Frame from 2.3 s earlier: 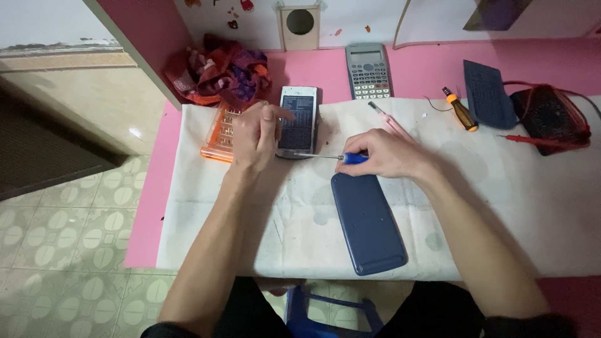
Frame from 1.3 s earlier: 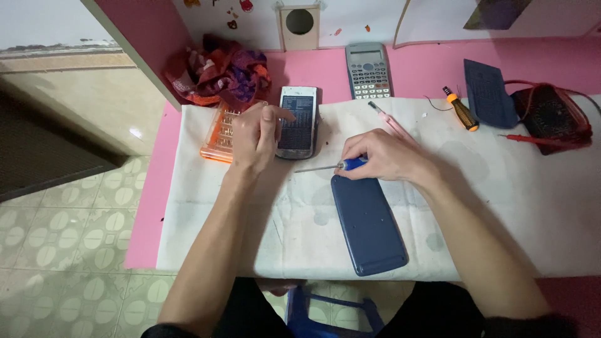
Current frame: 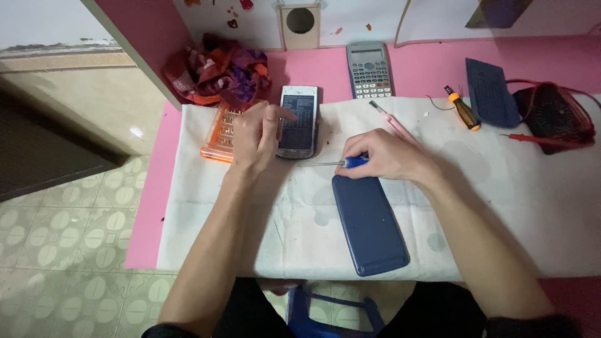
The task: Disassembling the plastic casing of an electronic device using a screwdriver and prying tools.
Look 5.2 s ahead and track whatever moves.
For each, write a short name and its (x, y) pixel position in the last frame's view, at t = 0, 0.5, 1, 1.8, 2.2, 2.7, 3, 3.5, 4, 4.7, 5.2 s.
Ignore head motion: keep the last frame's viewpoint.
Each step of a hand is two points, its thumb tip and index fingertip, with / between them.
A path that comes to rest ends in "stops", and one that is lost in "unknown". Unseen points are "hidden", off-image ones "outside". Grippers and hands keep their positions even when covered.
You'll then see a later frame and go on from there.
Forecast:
blue-handled screwdriver: (354, 162) (354, 164) (355, 164) (354, 164) (370, 146) (400, 252) (386, 241) (409, 215) (408, 213) (444, 189) (426, 199)
dark blue plastic calculator casing: (370, 223) (370, 223) (370, 223) (370, 223) (370, 223) (370, 223) (367, 219) (381, 216) (371, 222) (370, 211) (375, 205)
left hand: (269, 109)/(295, 119) (269, 109)/(295, 119) (268, 109)/(295, 119) (268, 108)/(294, 119) (267, 108)/(289, 96) (297, 115)/(301, 132) (294, 113)/(284, 138) (316, 127)/(306, 142) (360, 198)/(322, 202) (360, 195)/(328, 194) (364, 197)/(338, 191)
right hand: (342, 177)/(339, 172) (343, 178)/(339, 174) (342, 178)/(337, 173) (344, 179)/(339, 173) (352, 155)/(344, 149) (362, 266)/(387, 205) (342, 269)/(393, 193) (403, 265)/(403, 203) (415, 252)/(383, 190) (459, 213)/(435, 169) (446, 214)/(446, 172)

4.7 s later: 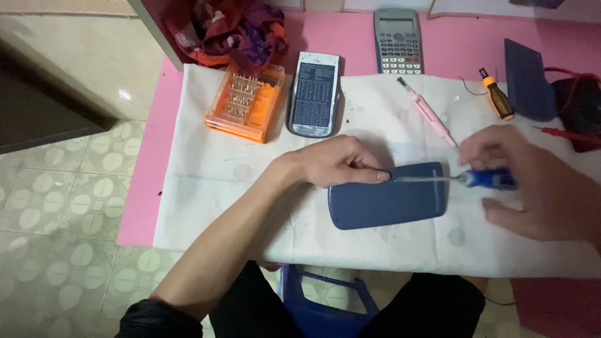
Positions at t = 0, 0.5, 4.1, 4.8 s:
blue-handled screwdriver: (474, 178) (457, 188) (411, 178) (398, 165)
left hand: (385, 179)/(349, 176) (386, 181)/(356, 173) (320, 185)/(334, 166) (383, 206)/(384, 174)
right hand: (487, 205)/(468, 156) (477, 206)/(487, 160) (414, 172)/(402, 167) (440, 164)/(442, 163)

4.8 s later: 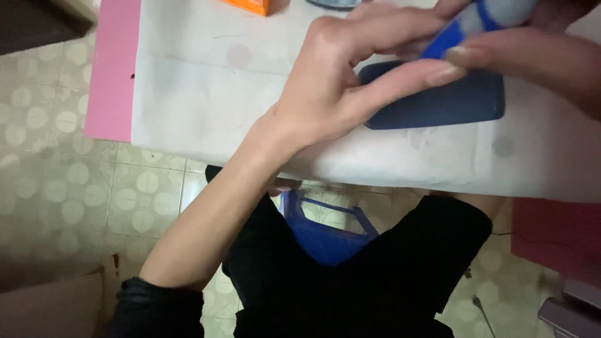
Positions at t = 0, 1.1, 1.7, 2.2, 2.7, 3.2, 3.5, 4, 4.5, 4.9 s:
blue-handled screwdriver: (449, 42) (435, 32) (413, 41) (422, 38) (427, 54) (445, 57) (436, 63) (436, 55) (414, 71) (424, 75)
left hand: (440, 74)/(450, 22) (436, 93)/(412, 51) (427, 73)/(397, 10) (417, 71)/(419, 5) (406, 85)/(413, 35) (427, 100)/(431, 56) (430, 94)/(449, 18) (438, 83)/(449, 17) (429, 99)/(423, 23) (432, 102)/(426, 59)
right hand: (496, 56)/(495, 58) (386, 26)/(543, 17) (396, 11)/(494, 0) outside (452, 20)/(449, 0) (427, 81)/(502, 13) (453, 77)/(498, 38) (473, 41)/(490, 19) (466, 66)/(417, 26) (435, 63)/(537, 56)

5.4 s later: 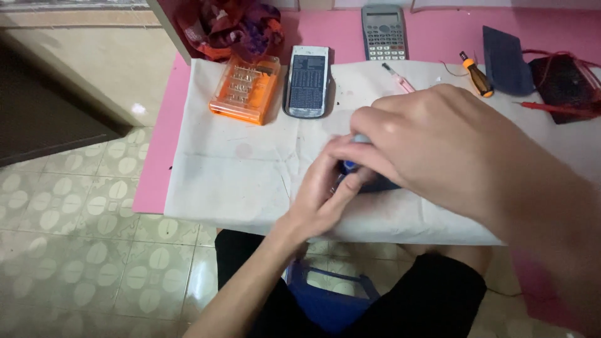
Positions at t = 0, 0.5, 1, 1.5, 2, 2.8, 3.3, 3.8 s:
blue-handled screwdriver: (350, 163) (336, 164) (342, 156) (343, 159) (333, 147) (335, 154) (351, 156) hidden
left hand: (352, 170)/(359, 136) (354, 170)/(341, 134) (373, 161)/(354, 144) (366, 198)/(359, 136) (351, 202)/(345, 158) (351, 201)/(342, 148) (352, 202)/(350, 146) (340, 196)/(345, 153)
right hand: (339, 148)/(385, 145) (320, 157)/(341, 143) (326, 160)/(347, 142) (348, 161)/(348, 153) (341, 148)/(321, 122) (341, 158)/(320, 128) (348, 163)/(388, 141) (326, 156)/(310, 176)

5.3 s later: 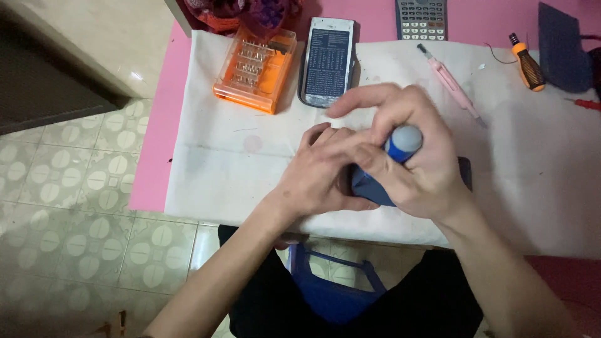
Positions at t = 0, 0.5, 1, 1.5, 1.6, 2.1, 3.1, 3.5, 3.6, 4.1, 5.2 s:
blue-handled screwdriver: (394, 153) (382, 168) (378, 156) (395, 164) (387, 162) (377, 168) (377, 172) (377, 166) (383, 165) hidden (390, 159)
right hand: (358, 146)/(381, 134) (382, 156)/(384, 164) (417, 125)/(348, 143) (355, 147)/(375, 155) (352, 149)/(362, 153) (400, 141)/(373, 188) (393, 172)/(375, 161) (389, 153)/(375, 140) (393, 141)/(392, 139) (372, 145)/(384, 180) (427, 110)/(407, 141)

